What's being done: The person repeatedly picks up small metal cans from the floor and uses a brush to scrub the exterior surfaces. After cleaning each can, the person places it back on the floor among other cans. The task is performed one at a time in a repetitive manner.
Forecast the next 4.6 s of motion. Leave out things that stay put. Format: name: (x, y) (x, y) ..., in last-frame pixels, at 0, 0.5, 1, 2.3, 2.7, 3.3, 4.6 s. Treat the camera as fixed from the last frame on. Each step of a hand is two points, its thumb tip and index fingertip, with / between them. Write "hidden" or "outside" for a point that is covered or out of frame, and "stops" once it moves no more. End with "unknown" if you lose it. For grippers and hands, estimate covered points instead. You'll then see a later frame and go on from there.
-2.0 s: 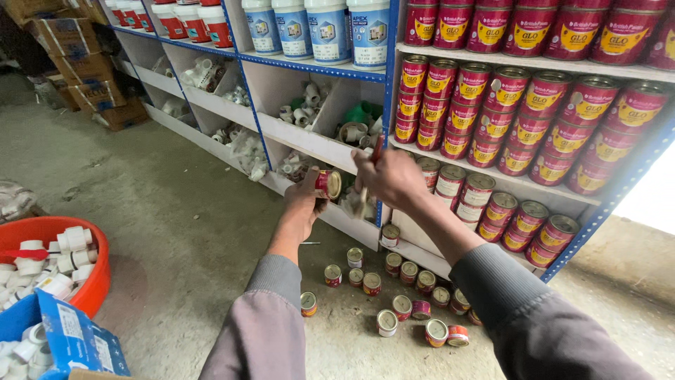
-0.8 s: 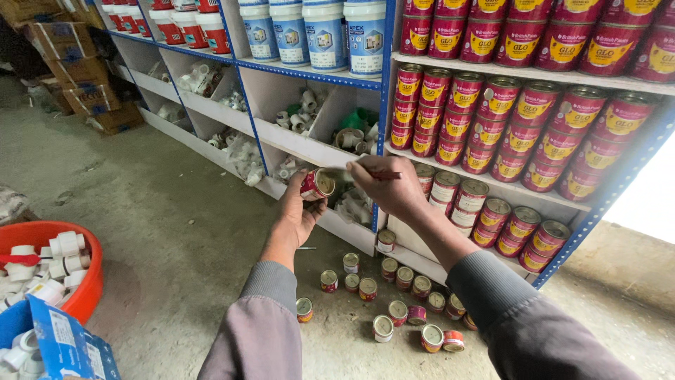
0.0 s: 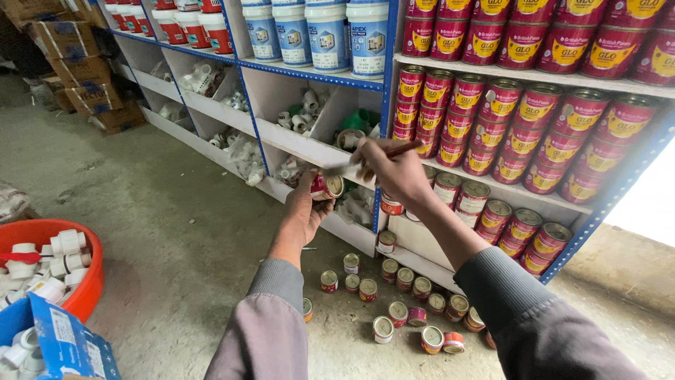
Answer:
paint brush with red-brown handle: (369, 159) (364, 171) (383, 163) (362, 163) (360, 167) (371, 173) (364, 175)
left hand: (317, 171)/(322, 185) (316, 170)/(320, 185) (322, 170)/(320, 181) (308, 171)/(314, 184) (308, 173)/(312, 186) (307, 175)/(315, 183) (309, 161)/(323, 175)
right hand: (364, 139)/(356, 159) (357, 157)/(359, 177) (371, 157)/(365, 176) (359, 141)/(347, 166) (356, 150)/(348, 168) (357, 156)/(354, 178) (349, 157)/(342, 169)

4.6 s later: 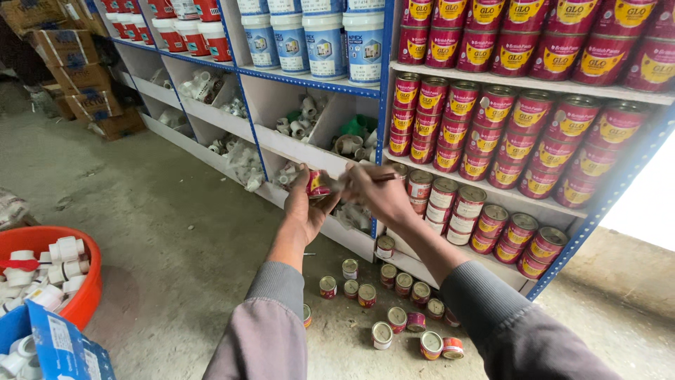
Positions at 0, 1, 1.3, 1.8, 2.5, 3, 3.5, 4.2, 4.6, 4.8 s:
paint brush with red-brown handle: (361, 180) (370, 185) (379, 170) (337, 224) (307, 304) (366, 305) (365, 274) (363, 216) (376, 182) (362, 183)
small red can with yellow label: (317, 184) (321, 198) (319, 198) (317, 230) (293, 312) (256, 309) (256, 309) hidden hidden hidden
small red can with white label: (382, 335) (382, 335) (382, 335) (382, 335) (382, 335) (382, 335) (369, 321) (348, 208) (314, 202) (318, 201)
left hand: (307, 166)/(321, 180) (315, 178)/(318, 184) (318, 175)/(319, 179) (333, 239)/(323, 218) (297, 319)/(291, 298) (357, 313)/(355, 302) (351, 322)/(353, 310) (351, 194)/(357, 205) (308, 187)/(311, 200) (313, 186)/(315, 199)
right hand: (346, 162)/(339, 174) (354, 176)/(356, 199) (367, 153)/(357, 171) (324, 223)/(326, 226) (305, 306)/(300, 306) (365, 306)/(360, 306) (361, 317)/(371, 310) (354, 196)/(365, 207) (387, 149)/(366, 181) (374, 146)/(359, 183)

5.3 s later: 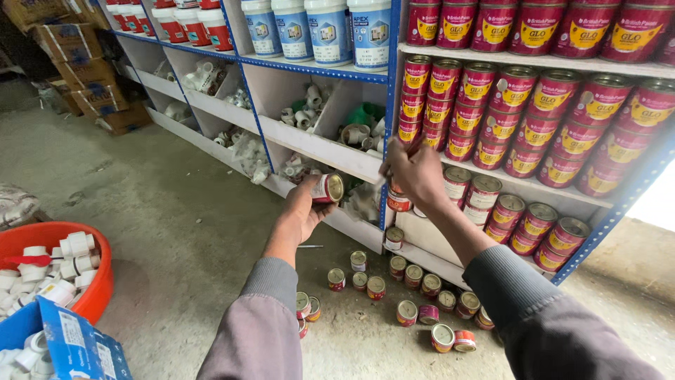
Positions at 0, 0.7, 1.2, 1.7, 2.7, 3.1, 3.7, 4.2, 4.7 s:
paint brush with red-brown handle: (390, 169) (371, 177) (375, 180) (378, 177) (381, 167) (382, 175) (399, 152) (372, 154) (384, 173)
small red can with white label: (328, 189) (335, 192) (331, 185) (329, 176) (334, 179) (334, 174) (326, 174) (330, 178) (328, 170)
left hand: (324, 174)/(326, 186) (332, 176)/(331, 186) (330, 169)/(327, 179) (321, 163)/(328, 172) (327, 164)/(331, 175) (328, 161)/(330, 170) (329, 156)/(321, 168) (322, 157)/(328, 174) (326, 153)/(329, 167)
right hand: (390, 147)/(381, 170) (354, 162)/(358, 191) (378, 151)/(365, 178) (391, 153)/(370, 171) (384, 140)/(375, 162) (386, 146)/(376, 168) (395, 134)/(382, 155) (381, 131)/(371, 152) (380, 148)/(371, 167)

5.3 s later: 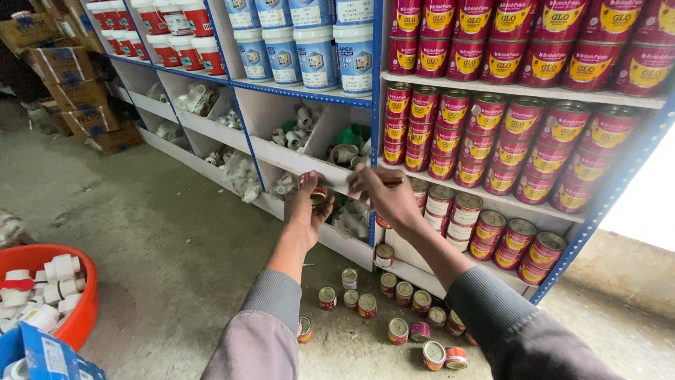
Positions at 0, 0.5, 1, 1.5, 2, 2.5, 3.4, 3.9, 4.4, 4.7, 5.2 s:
paint brush with red-brown handle: (361, 184) (360, 190) (363, 183) (362, 189) (356, 184) (354, 203) (360, 176) (372, 175) (324, 262) (299, 293) (319, 288)
small red can with white label: (315, 190) (311, 188) (313, 189) (309, 189) (310, 190) (306, 190) (325, 197) (323, 206) (308, 273) (289, 307) (284, 311)
left hand: (311, 173)/(317, 188) (300, 176)/(304, 197) (309, 172)/(317, 189) (291, 181)/(309, 200) (296, 172)/(309, 196) (284, 173)/(301, 196) (312, 173)/(326, 179) (322, 186)/(322, 192) (315, 281)/(309, 263) (289, 318)/(285, 301) (308, 310)/(304, 294)
right hand: (361, 159)/(352, 173) (360, 171)/(350, 186) (361, 165)/(350, 172) (354, 179)/(343, 185) (359, 168)/(347, 176) (349, 181)/(340, 200) (357, 159)/(354, 180) (366, 161)/(361, 170) (313, 265)/(312, 268) (293, 293)/(291, 292) (312, 291)/(314, 290)

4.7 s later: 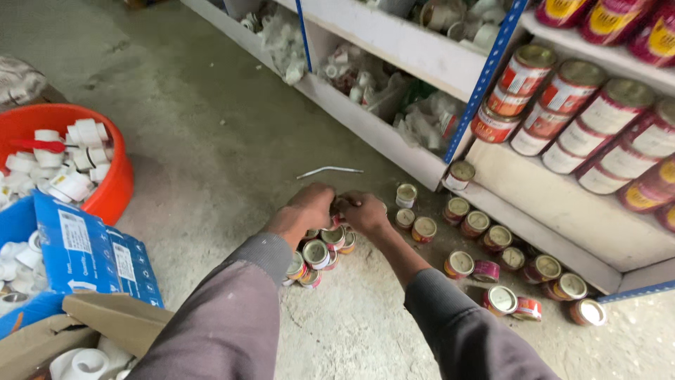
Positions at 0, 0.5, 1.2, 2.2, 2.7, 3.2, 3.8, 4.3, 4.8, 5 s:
paint brush with red-brown handle: (348, 202) (374, 200) (464, 237) (531, 80) (548, 86) (534, 85) (538, 93) (537, 90) (573, 47) (549, 65)
small red can with white label: (335, 216) (329, 219) (320, 224) hidden hidden hidden hidden hidden hidden hidden
small red can with gold lid: (458, 265) (457, 266) (455, 268) (423, 122) (430, 114) (453, 124) (440, 115) (446, 105) stops
left hand: (334, 228)/(330, 208) (359, 224)/(354, 204) (439, 249)/(432, 228) (420, 155)/(422, 108) (418, 141)/(431, 101) (426, 137)/(453, 103) (423, 127)/(441, 93) (439, 124)/(442, 88) stops
right hand: (341, 201)/(338, 199) (366, 203)/(367, 201) (458, 262)/(461, 265) (537, 21)/(493, 89) (545, 58)/(520, 91) (531, 38)/(493, 97) (519, 77)/(502, 123) (515, 67)/(499, 111) (579, 19)/(537, 56) (566, 10)/(515, 62)

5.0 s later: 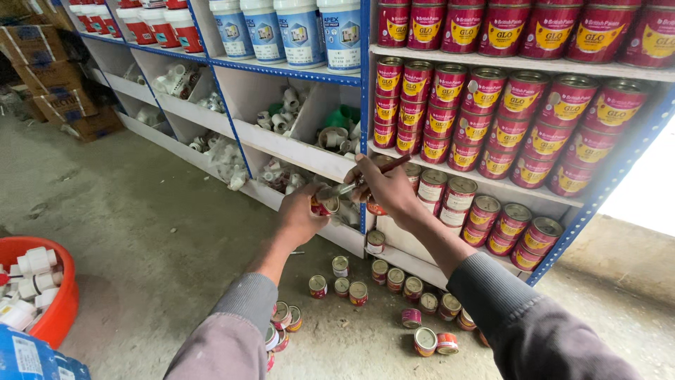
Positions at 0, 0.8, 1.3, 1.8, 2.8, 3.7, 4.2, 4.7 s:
paint brush with red-brown handle: (361, 179) (368, 190) (380, 172) (377, 177) (362, 174) (375, 173) (346, 169) (336, 190)
small red can with gold lid: (325, 203) (325, 200) (325, 201) (318, 186) (303, 172) (302, 178) (301, 181) (284, 173)
left hand: (329, 215)/(327, 191) (331, 216)/(324, 190) (330, 214)/(321, 192) (339, 196)/(321, 184) (301, 160)/(309, 169) (303, 158)/(305, 177) (283, 157)/(296, 178) (272, 156)/(284, 179)
right hand: (357, 156)/(346, 179) (368, 168)/(357, 189) (371, 162)/(367, 182) (381, 150)/(366, 166) (354, 143)/(344, 160) (359, 158)/(346, 178) (351, 150)/(337, 162) (324, 167)/(314, 186)

